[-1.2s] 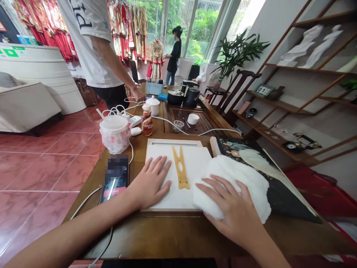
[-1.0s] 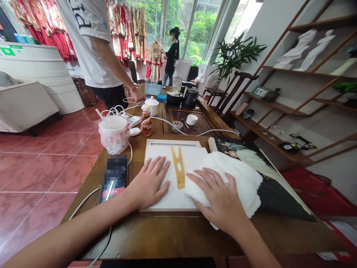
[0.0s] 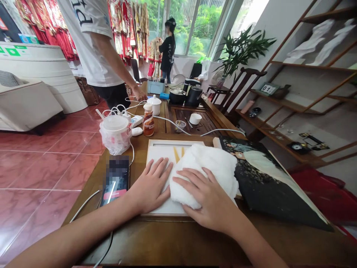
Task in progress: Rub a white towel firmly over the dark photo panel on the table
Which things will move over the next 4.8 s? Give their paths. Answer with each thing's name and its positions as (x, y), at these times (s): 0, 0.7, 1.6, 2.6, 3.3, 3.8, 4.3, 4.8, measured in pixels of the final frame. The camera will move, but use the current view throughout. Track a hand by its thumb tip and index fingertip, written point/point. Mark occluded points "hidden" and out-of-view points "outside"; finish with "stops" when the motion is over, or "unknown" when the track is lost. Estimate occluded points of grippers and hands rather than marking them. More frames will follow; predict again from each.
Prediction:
white towel: (205, 174) (203, 157) (203, 157) (206, 158) (214, 178) (212, 169) (214, 179) (214, 169)
right hand: (184, 204)/(173, 184) (184, 173)/(175, 159) (184, 172)/(175, 158) (186, 174)/(176, 160) (195, 204)/(181, 184) (188, 192)/(178, 173) (193, 206)/(179, 185) (187, 189)/(182, 173)

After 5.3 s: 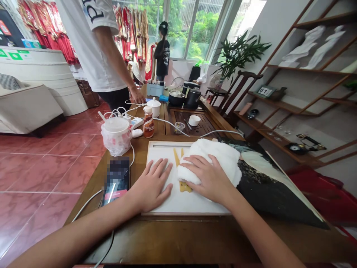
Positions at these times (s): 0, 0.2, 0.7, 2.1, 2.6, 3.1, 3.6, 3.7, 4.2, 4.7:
white towel: (210, 163) (212, 168) (211, 164) (202, 167) (202, 174) (206, 184) (204, 164) (203, 165) (211, 179) (214, 179)
right hand: (184, 180)/(181, 166) (187, 187)/(181, 171) (188, 183)/(181, 170) (187, 194)/(179, 171) (189, 204)/(179, 173) (194, 224)/(180, 191) (186, 188)/(180, 166) (186, 191)/(180, 169) (195, 208)/(186, 181) (197, 209)/(188, 181)

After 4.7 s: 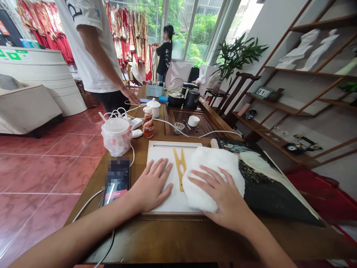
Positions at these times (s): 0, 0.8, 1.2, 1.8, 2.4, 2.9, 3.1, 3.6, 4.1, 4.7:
white towel: (214, 178) (213, 162) (225, 191) (214, 158) (232, 195) (219, 166) (217, 163) (200, 183) (201, 180) (248, 165)
right hand: (196, 208)/(188, 180) (195, 182)/(190, 163) (207, 222)/(197, 191) (196, 171)/(193, 155) (214, 223)/(205, 193) (197, 181)/(194, 165) (194, 179)/(190, 166) (192, 218)/(178, 188) (184, 216)/(176, 189) (258, 184)/(247, 170)

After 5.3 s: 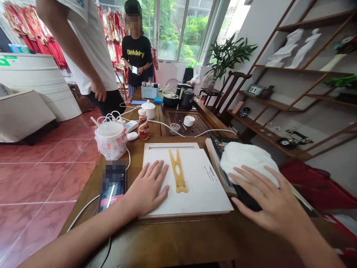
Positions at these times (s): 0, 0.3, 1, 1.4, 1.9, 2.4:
white board with yellow stand: (182, 180) (182, 180) (182, 182) (185, 192) (191, 211) (236, 194)
left hand: (167, 188)/(169, 167) (168, 187)/(166, 167) (168, 222)/(159, 183) (150, 229)/(161, 194) (136, 234)/(161, 220) (126, 217)/(150, 192)
right hand: (234, 196)/(228, 177) (212, 215)/(211, 187) (207, 214)/(205, 188) (217, 224)/(212, 200) (251, 242)/(232, 226) unknown

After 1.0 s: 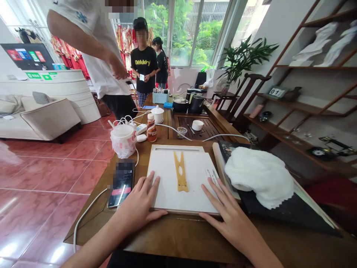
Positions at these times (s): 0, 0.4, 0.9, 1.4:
white board with yellow stand: (182, 180) (185, 190) (188, 206) (214, 183)
left hand: (166, 213)/(161, 178) (150, 217)/(161, 188) (138, 216)/(158, 207) (127, 185)/(143, 170)
right hand: (204, 212)/(203, 187) (213, 223)/(208, 199) (246, 244)/(225, 223) unknown

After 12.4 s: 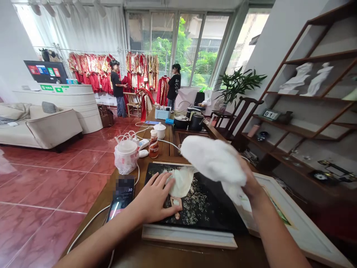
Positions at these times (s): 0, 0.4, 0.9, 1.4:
white towel: (215, 162) (193, 200) (198, 194) (191, 203)
dark wedding photo panel: (192, 197) (185, 199) (182, 199) (181, 199)
left hand: (183, 211)/(179, 182) (176, 217)/(179, 183) (180, 226)/(178, 183) (178, 224)/(177, 186)
right hand: (228, 166)/(218, 155) (189, 212)/(182, 174) (190, 202)/(184, 175) (185, 220)/(176, 185)

